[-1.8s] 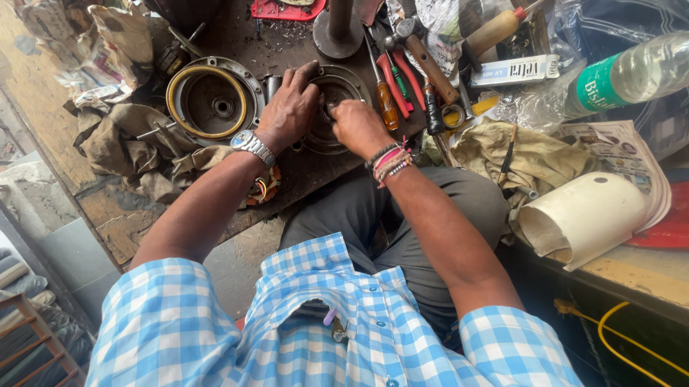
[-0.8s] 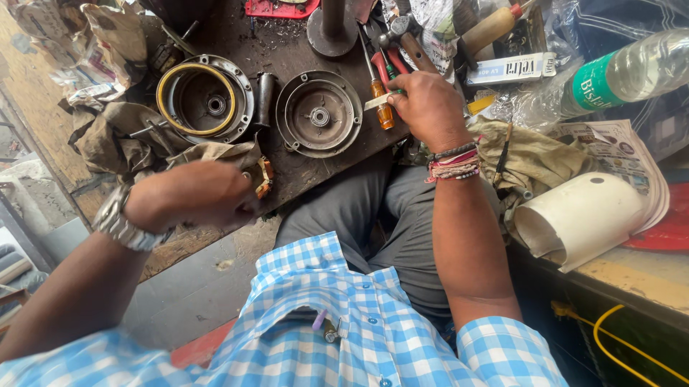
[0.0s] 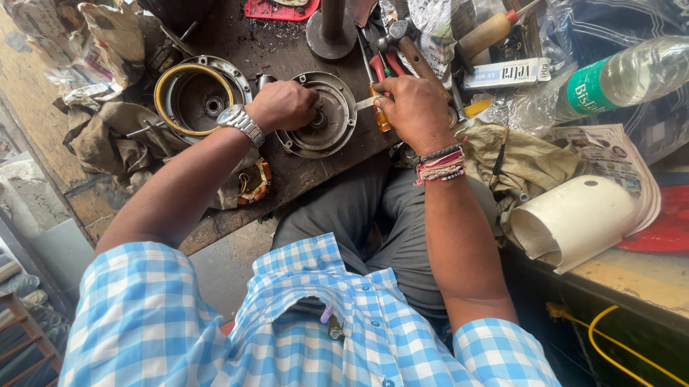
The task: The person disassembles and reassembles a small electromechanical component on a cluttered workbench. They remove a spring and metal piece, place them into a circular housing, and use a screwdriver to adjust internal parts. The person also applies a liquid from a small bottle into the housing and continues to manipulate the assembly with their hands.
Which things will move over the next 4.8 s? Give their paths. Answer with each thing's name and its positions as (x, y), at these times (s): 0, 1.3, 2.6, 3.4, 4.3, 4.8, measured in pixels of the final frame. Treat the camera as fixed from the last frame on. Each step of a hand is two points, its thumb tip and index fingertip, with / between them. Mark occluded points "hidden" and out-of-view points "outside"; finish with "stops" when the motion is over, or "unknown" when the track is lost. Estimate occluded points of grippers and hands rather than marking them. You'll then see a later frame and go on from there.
round metal motor end cover: (318, 115) (312, 114) (355, 115) (346, 113) (343, 128) (343, 129)
small green-handled blade: (376, 100) (382, 76) (373, 56) stops
left hand: (310, 106)/(304, 105) (300, 98)/(293, 72) (333, 133)/(358, 116) (316, 136)/(341, 131) (310, 164)/(352, 138) (320, 146)/(344, 143)
right hand: (372, 99)/(378, 86) (395, 77)/(398, 62) (378, 137)/(377, 67) (379, 115)/(377, 148) (346, 186)/(373, 64) (347, 156)/(364, 64)

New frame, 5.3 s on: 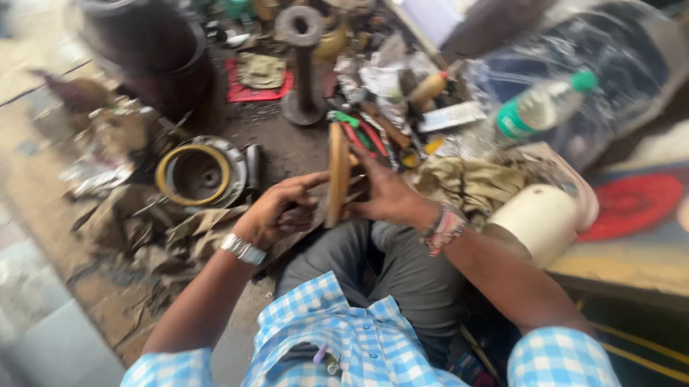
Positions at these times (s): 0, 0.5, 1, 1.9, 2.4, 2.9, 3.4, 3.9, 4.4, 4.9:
round metal motor end cover: (337, 174) (331, 188) (330, 185) (316, 167) (318, 168) (313, 159) stops
small green screwdriver: hidden hidden hidden hidden hidden (343, 154) (327, 163) (323, 167) stops
left hand: (310, 199)/(336, 175) (310, 219)/(329, 196) (311, 210)/(335, 182) (278, 171)/(273, 165) (294, 164)/(277, 151) (295, 152)/(282, 137) (292, 153)/(285, 138) (292, 154)/(288, 134) stops
right hand: (340, 211)/(348, 145) (350, 186)/(342, 152) (351, 178)/(352, 173) (351, 190)/(354, 174) (357, 141)/(361, 127) (342, 158)/(346, 147) (325, 165)/(330, 157) (321, 173)/(321, 164) (324, 173)/(329, 174) (321, 172)/(322, 166)

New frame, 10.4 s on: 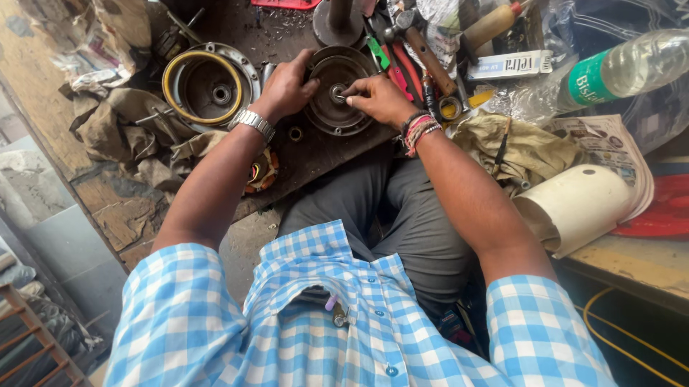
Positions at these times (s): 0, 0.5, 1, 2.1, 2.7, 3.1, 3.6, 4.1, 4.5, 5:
small green screwdriver: (347, 97) hidden hidden hidden (346, 102) (345, 96) (345, 89) (358, 76) (370, 64) (396, 53)
thin metal retaining ring: (339, 94) (339, 94) (339, 94) (339, 94) (339, 94) (339, 94) (339, 94) (340, 98) (306, 92) (299, 85)
left hand: (317, 83)/(315, 53) (317, 83)/(318, 54) (320, 86)/(318, 58) (316, 84)/(317, 56) (318, 86)/(320, 53) (316, 86)/(319, 54) (317, 86)/(318, 53) (317, 86)/(319, 51) (318, 84)/(319, 53) (319, 66)/(299, 13)
right hand: (349, 102)/(346, 94) (348, 107)/(350, 103) (345, 103)/(344, 104) (340, 120)/(345, 119) (350, 100)/(350, 101) (355, 92)/(353, 95) (347, 84)/(348, 80) (339, 97)/(350, 87) (362, 69)/(369, 63) (402, 63)/(400, 44)

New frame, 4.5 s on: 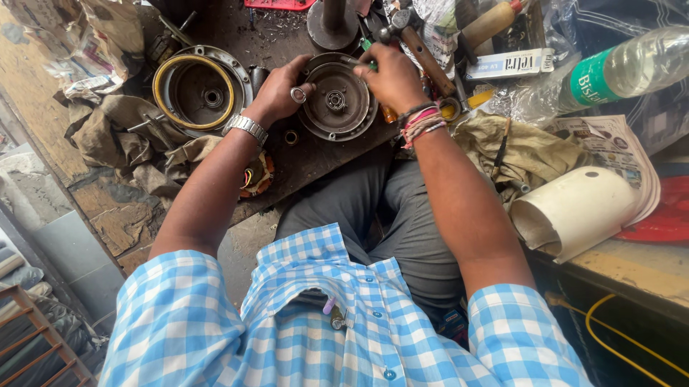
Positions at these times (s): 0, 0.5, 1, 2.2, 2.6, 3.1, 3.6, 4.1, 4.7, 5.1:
small green screwdriver: (365, 65) (392, 52) (387, 60) hidden hidden hidden hidden hidden hidden hidden
thin metal retaining ring: (298, 95) (290, 87) hidden (273, 56) stops
oil squeeze bottle with red cap: (490, 24) (490, 24) (490, 24) (494, 12) (513, 9) (370, 71) (362, 77) (360, 73) (370, 73) (366, 67)
left hand: (313, 86)/(313, 54) (312, 68)/(291, 14) (253, 26)/(260, 13) (326, 143)/(320, 67) (325, 145)/(321, 61) (324, 135)/(309, 49) stops
right hand: (357, 70)/(365, 64) (399, 62)/(396, 43) (388, 69)/(393, 52) (472, 12)/outside outside (370, 83)/(376, 48) (359, 88)/(364, 58) (358, 82)/(364, 52) (369, 83)/(375, 54) (364, 78)/(370, 48)

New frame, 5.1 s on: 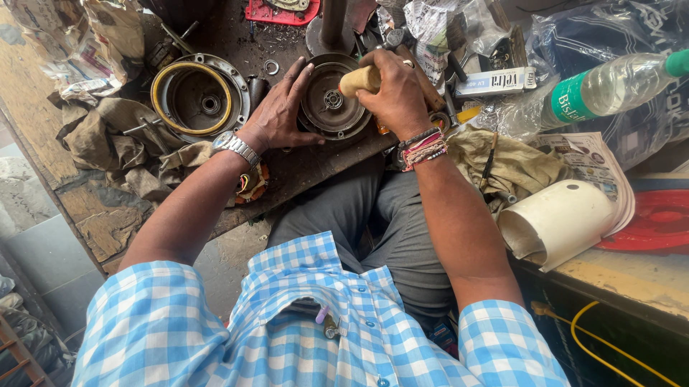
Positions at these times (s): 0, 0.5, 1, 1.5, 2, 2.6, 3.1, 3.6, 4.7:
round metal motor end cover: (334, 98) (333, 98) (333, 98) (333, 97) (334, 98) (333, 97) (348, 86) (408, 85) (349, 101)
oil squeeze bottle with red cap: (361, 81) (366, 87) (364, 89) (431, 52) (493, 41) (463, 50) stops
left hand: (319, 144)/(308, 62) (320, 144)/(309, 62) (319, 144)/(309, 63) (319, 143)/(309, 63) (317, 145)/(309, 64) (312, 101)/(295, 49) (313, 89)/(316, 82) (363, 85)/(368, 47) (331, 110)/(349, 110)
right hand: (358, 91)/(365, 63) (363, 96)/(369, 69) (362, 98)/(368, 72) (446, 55)/(455, 48) (479, 48)/(510, 19) (479, 42)/(516, 14) (444, 53)/(441, 46) (454, 71)/(409, 57) (361, 123)/(376, 70)

